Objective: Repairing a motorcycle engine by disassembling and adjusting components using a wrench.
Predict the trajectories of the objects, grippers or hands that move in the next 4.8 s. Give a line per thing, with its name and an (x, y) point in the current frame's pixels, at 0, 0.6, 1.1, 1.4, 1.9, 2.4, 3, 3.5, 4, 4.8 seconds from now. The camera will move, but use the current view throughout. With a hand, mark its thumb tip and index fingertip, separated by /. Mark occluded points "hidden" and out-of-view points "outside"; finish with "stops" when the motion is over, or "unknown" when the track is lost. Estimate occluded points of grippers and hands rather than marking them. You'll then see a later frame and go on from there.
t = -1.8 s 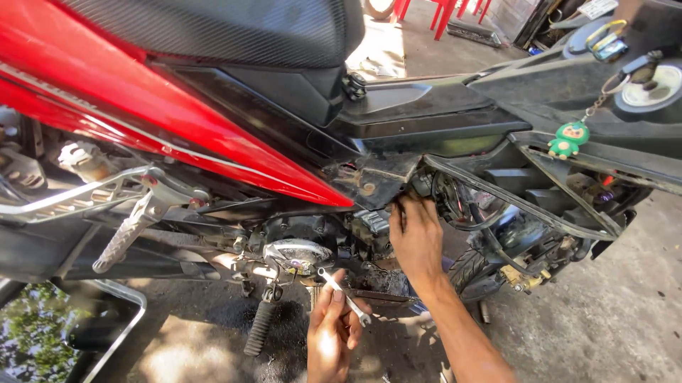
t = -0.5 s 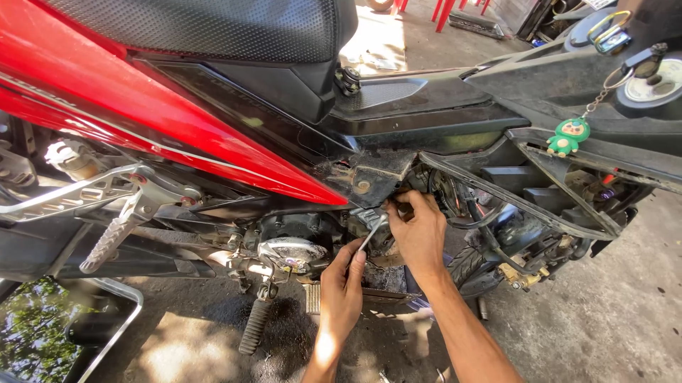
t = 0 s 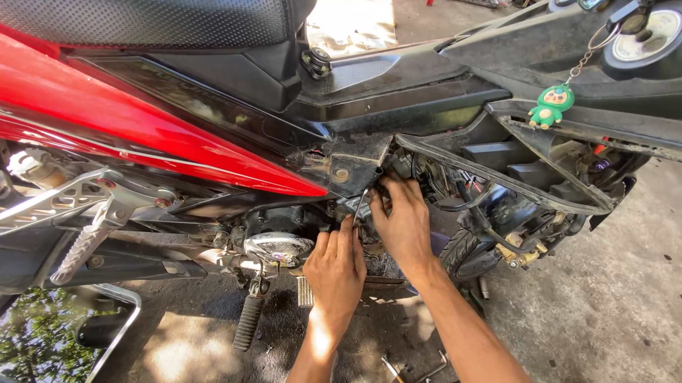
small silver wrench: (357, 211) (362, 209) (373, 203) (398, 208) (380, 211) (359, 206) hidden hidden hidden hidden
left hand: (356, 234)/(348, 215) (361, 239)/(353, 214) (370, 233)/(368, 211) (396, 231)/(388, 209) (383, 237)/(375, 219) (355, 234)/(346, 211) (375, 240)/(363, 219) (379, 237)/(369, 211) (360, 230)/(351, 205) (385, 217)/(371, 209)
right hand: (372, 196)/(380, 182) (373, 196)/(380, 189) (389, 207)/(390, 181) (404, 208)/(382, 189) (403, 201)/(380, 187) (401, 205)/(379, 183) (409, 208)/(381, 186) (407, 210)/(379, 185) (404, 209)/(374, 183) (403, 204)/(378, 183)

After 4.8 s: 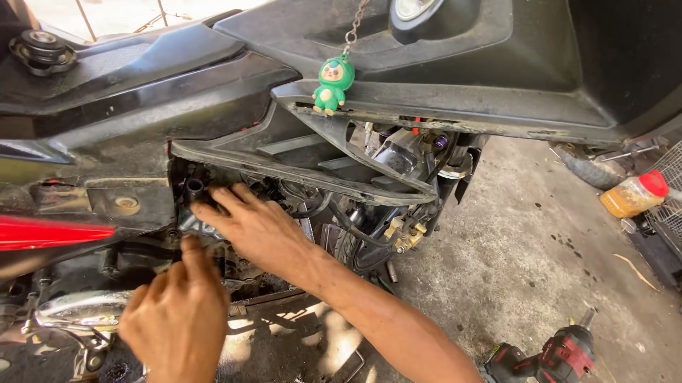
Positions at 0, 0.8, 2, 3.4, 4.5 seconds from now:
left hand: (202, 248)/(185, 241) (216, 248)/(192, 235) (200, 277)/(186, 266) (208, 257)/(177, 236) (192, 258)/(178, 236)
right hand: (240, 221)/(196, 203) (246, 221)/(200, 204) (226, 224)/(191, 214) (221, 216)/(205, 198) (211, 232)/(200, 218)

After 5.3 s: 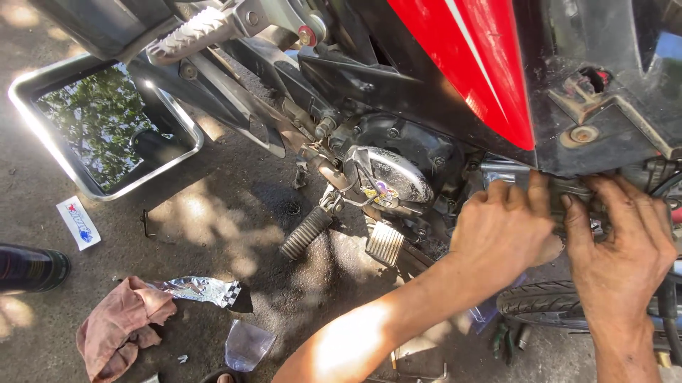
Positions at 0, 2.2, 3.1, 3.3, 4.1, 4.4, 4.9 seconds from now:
left hand: (535, 226)/(529, 174) (455, 201)/(455, 209) (550, 227)/(561, 186) (561, 218)/(560, 185) (569, 210)/(548, 197) (571, 209)/(543, 203) (576, 223)/(562, 198)
right hand: (577, 194)/(591, 179) (437, 189)/(444, 176) (611, 211)/(631, 185) (617, 211)/(635, 183) (610, 205)/(623, 170) (631, 214)/(635, 170) (614, 217)/(620, 174)

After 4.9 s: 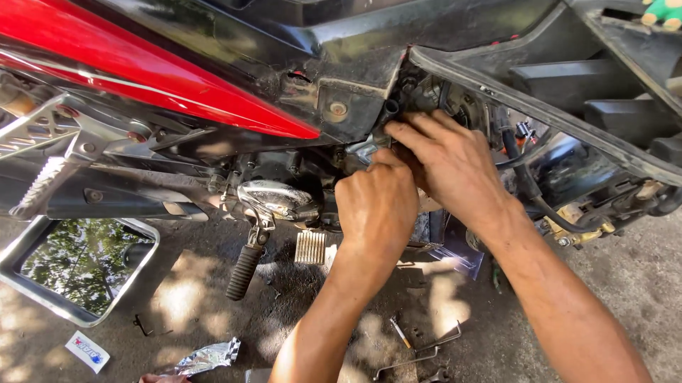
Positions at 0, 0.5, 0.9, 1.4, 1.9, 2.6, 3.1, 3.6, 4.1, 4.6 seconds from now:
left hand: (388, 176)/(375, 162) (392, 179)/(368, 161) (405, 196)/(378, 170) (416, 171)/(388, 153) (410, 162)/(389, 149) (405, 170)/(389, 151) (395, 162)/(372, 145) (363, 167)/(368, 148) (376, 164)/(375, 149) (369, 155)/(372, 157)
right hand: (415, 156)/(384, 129) (401, 155)/(385, 132) (397, 157)/(397, 145) (410, 161)/(398, 141) (396, 154)/(396, 137) (394, 149)/(397, 131) (414, 162)/(406, 135) (397, 151)/(403, 137) (401, 152)/(407, 135) (376, 157)/(393, 139)

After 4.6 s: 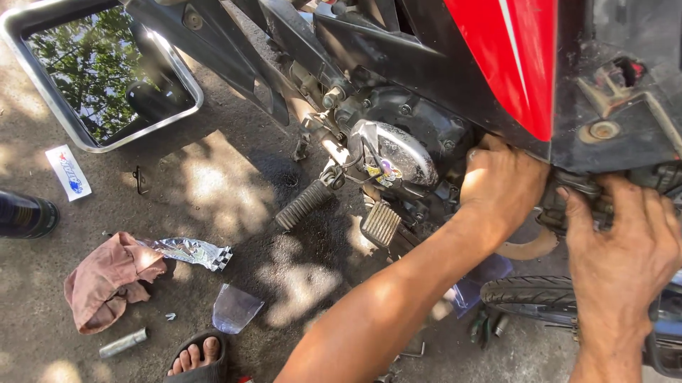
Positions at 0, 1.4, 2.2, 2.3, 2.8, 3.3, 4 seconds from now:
left hand: (523, 167)/(522, 171) (513, 168)/(517, 171) (517, 170)/(512, 181) (520, 169)/(515, 176) (498, 176)/(512, 154) outside/(646, 266) outside
right hand: (563, 183)/(599, 178) (579, 192)/(614, 187) (571, 182)/(605, 177) (571, 185)/(604, 179) outside outside (661, 204)/(673, 184)

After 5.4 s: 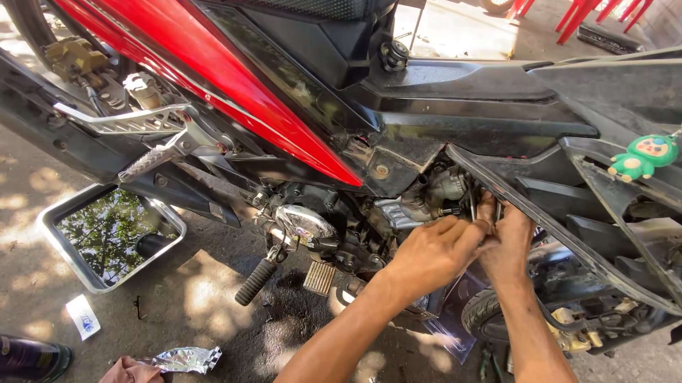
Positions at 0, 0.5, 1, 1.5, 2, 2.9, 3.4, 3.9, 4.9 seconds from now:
small silver wrench: (472, 206) (467, 201) (467, 203) (467, 205) (444, 205) (454, 217) hidden hidden (458, 209)
left hand: (486, 241)/(478, 234) (476, 240)/(475, 230) (447, 189)/(448, 178) (476, 244)/(473, 236) (459, 212)/(459, 204) (468, 231)/(464, 216) (471, 237)/(466, 226) (457, 219)/(451, 203) (468, 243)/(468, 236)
right hand: (486, 200)/(485, 189) (482, 204)/(483, 198) (483, 193)/(489, 184) (487, 195)/(487, 185) (486, 193)/(486, 214) (478, 192)/(488, 189) (476, 190)/(478, 188) (483, 194)/(485, 185) (482, 196)/(488, 181)

